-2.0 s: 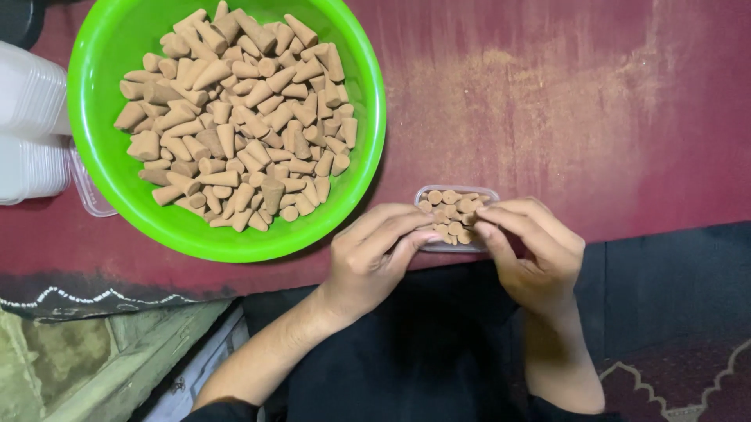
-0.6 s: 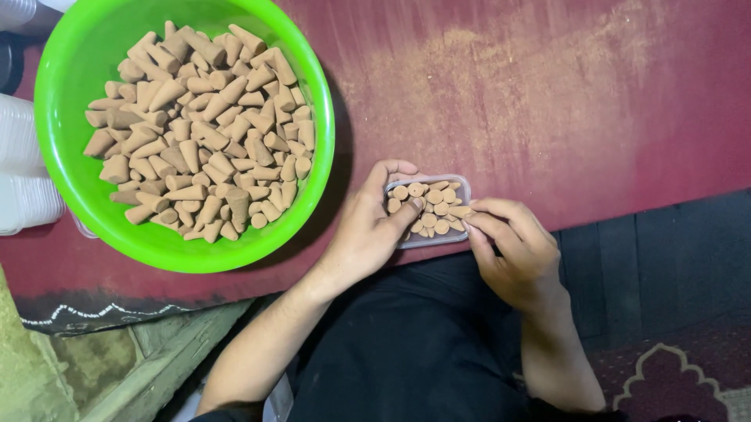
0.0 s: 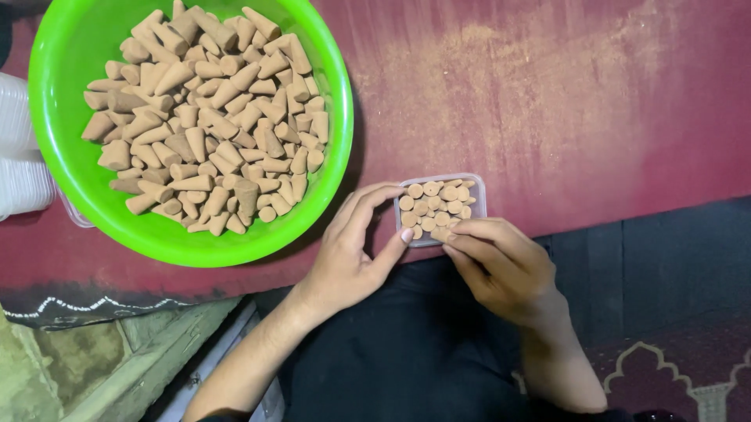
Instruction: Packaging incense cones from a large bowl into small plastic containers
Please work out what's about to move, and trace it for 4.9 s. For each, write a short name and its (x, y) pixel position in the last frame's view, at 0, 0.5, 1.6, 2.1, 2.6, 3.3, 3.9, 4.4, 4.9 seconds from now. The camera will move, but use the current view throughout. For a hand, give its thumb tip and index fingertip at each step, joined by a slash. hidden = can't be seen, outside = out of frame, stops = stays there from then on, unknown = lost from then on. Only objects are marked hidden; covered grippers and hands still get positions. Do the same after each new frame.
clear plastic container full of incense cones: (441, 210) (432, 209) (423, 213) (412, 216) (411, 218) (417, 215) (426, 212) (423, 209) (419, 209)
brown incense cone: (442, 234) (420, 235) hidden hidden hidden hidden hidden hidden hidden
left hand: (409, 230)/(405, 190) (415, 249)/(403, 193) (415, 241)/(410, 218) (406, 246)/(402, 223) (407, 246)/(402, 223) (408, 242)/(408, 214) (411, 239)/(412, 211) (407, 237)/(407, 205) (405, 235)/(407, 206)
right hand: (446, 245)/(445, 244) (435, 241)/(421, 244) (435, 206)/(433, 217) (436, 210)/(429, 209) (424, 215)/(427, 215) (446, 227)/(438, 219) (431, 203)/(432, 191) (425, 204)/(418, 203) (422, 197)/(416, 204)

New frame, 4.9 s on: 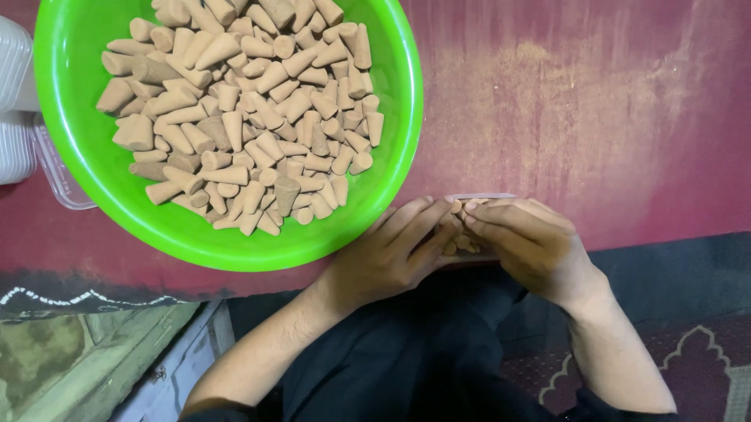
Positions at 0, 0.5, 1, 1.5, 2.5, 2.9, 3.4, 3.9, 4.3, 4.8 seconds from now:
clear plastic container full of incense cones: (479, 227) (477, 228) (469, 224) (459, 211) outside outside stops
left hand: (455, 251)/(458, 222) (455, 258)/(459, 224) (468, 271)/(483, 229) (467, 266)/(486, 231) (444, 241)/(441, 195) (445, 236)/(444, 197) (445, 254)/(450, 233) (370, 283)/(390, 289) (220, 230)/(220, 225) (212, 192)/(207, 180)
right hand: (479, 215)/(470, 221) (471, 243)/(456, 227) (485, 271)/(513, 211) (477, 251)/(489, 214) (600, 33)/(633, 28) outside outside outside (587, 20)/(600, 59) (603, 12)/(615, 61)

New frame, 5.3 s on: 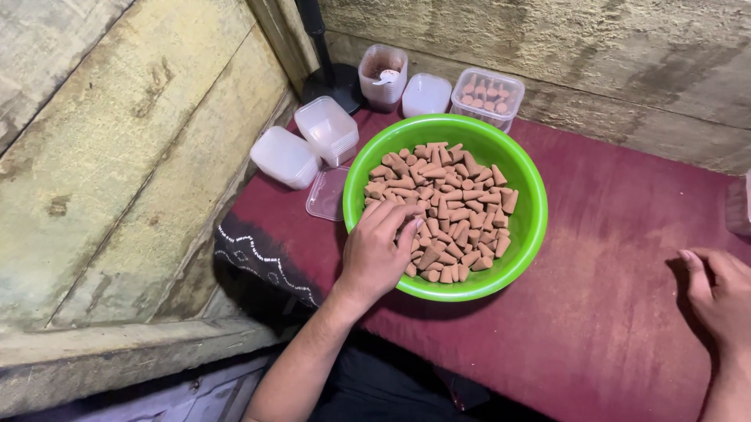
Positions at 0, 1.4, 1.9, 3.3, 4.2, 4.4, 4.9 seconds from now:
clear plastic container: (325, 128) (332, 123) (577, 250) (581, 294) (578, 309) (591, 309) (591, 309)
small handful of brown incense cones: hidden hidden hidden hidden (516, 184) (602, 261) (609, 275)
left hand: (418, 219)/(419, 213) (327, 126)/(326, 130) (521, 276)/(536, 272) (449, 179)/(449, 164) (509, 190)/(520, 178) (593, 269)/(606, 259) (581, 310)/(581, 312)
right hand: (684, 250)/(682, 255) (657, 254)/(680, 284) (642, 292)/(686, 240) (601, 339)/(609, 306) (615, 354)/(601, 301) (635, 298)/(631, 278) (670, 251)/(677, 247)

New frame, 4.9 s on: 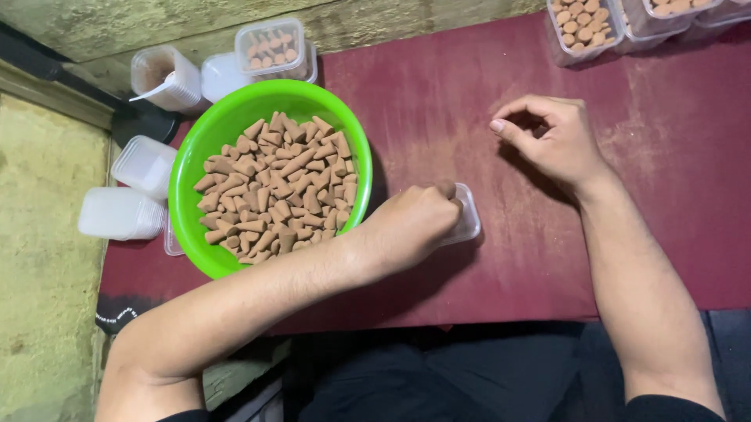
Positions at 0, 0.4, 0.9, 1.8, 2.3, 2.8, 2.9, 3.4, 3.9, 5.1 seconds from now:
small handful of brown incense cones: (422, 182) (439, 189) (456, 197) hidden hidden (456, 202) stops
left hand: (443, 220)/(444, 221) (452, 210)/(454, 209) (436, 204)/(444, 195) (456, 228)/(449, 207) (477, 223)/(462, 210) (449, 207)/(452, 198) (427, 209)/(434, 197) (431, 202)/(428, 197) (440, 197)/(437, 194) (430, 195)/(446, 185)
right hand: (492, 122)/(494, 115) (487, 134)/(486, 123) (488, 140)/(483, 125) (479, 143)/(480, 134) (480, 141)/(480, 132) (481, 141)/(482, 133) (480, 142)/(481, 134) (480, 145)/(482, 134) stops

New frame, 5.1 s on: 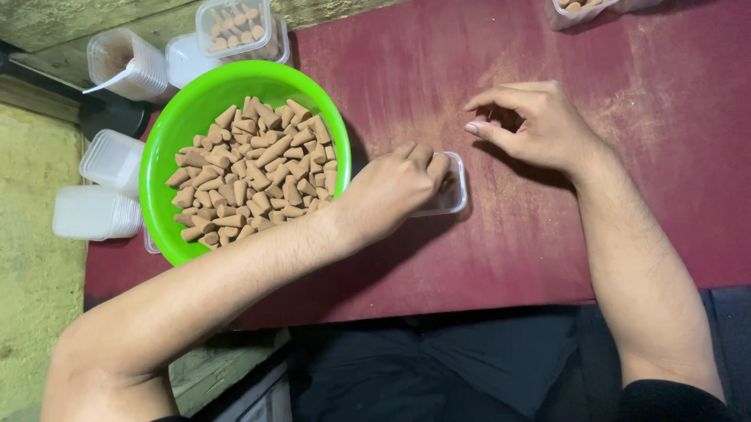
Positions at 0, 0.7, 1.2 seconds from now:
left hand: (415, 178)/(432, 166) (339, 121)/(338, 101) (290, 143)/(289, 137)

